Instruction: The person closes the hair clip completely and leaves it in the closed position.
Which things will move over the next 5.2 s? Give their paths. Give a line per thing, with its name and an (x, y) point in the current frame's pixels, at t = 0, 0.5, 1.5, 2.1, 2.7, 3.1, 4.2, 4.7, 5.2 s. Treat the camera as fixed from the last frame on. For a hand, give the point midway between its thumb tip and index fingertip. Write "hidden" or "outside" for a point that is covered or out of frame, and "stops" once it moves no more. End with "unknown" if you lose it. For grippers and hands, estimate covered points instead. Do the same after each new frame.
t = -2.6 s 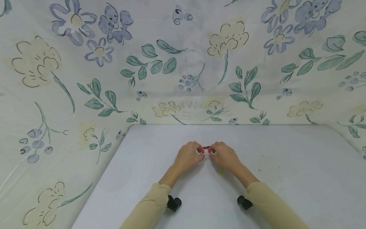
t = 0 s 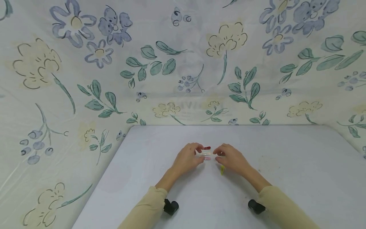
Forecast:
yellow hair clip: (222, 169) (222, 169) (223, 165) (223, 168) (225, 163) (224, 157) (221, 148) (219, 142) (218, 142)
left hand: (195, 152) (203, 155) (211, 167) (209, 166) (210, 162) (209, 157) (207, 146) (206, 141) (205, 143)
right hand: (205, 156) (215, 159) (221, 164) (220, 164) (219, 162) (218, 157) (216, 147) (214, 141) (213, 143)

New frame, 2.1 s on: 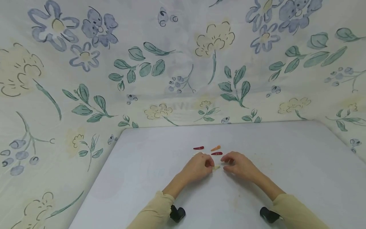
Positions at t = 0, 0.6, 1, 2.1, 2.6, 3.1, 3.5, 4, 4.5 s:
yellow hair clip: (216, 168) (218, 163) (216, 157) (213, 148) (211, 142) stops
left hand: (202, 166) (203, 162) (202, 157) (199, 146) (198, 142) (197, 143) stops
right hand: (213, 163) (212, 161) (211, 157) (208, 147) (205, 141) (205, 143) stops

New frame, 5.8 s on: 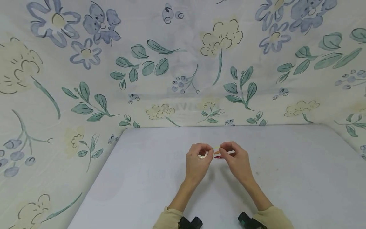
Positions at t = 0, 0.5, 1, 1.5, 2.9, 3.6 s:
yellow hair clip: (216, 149) (217, 148) (217, 150) (219, 150) (223, 159) (221, 162)
left hand: (202, 149) (203, 148) (203, 149) (205, 150) (207, 159) (206, 161)
right hand: (210, 147) (211, 146) (212, 148) (213, 151) (215, 160) (214, 160)

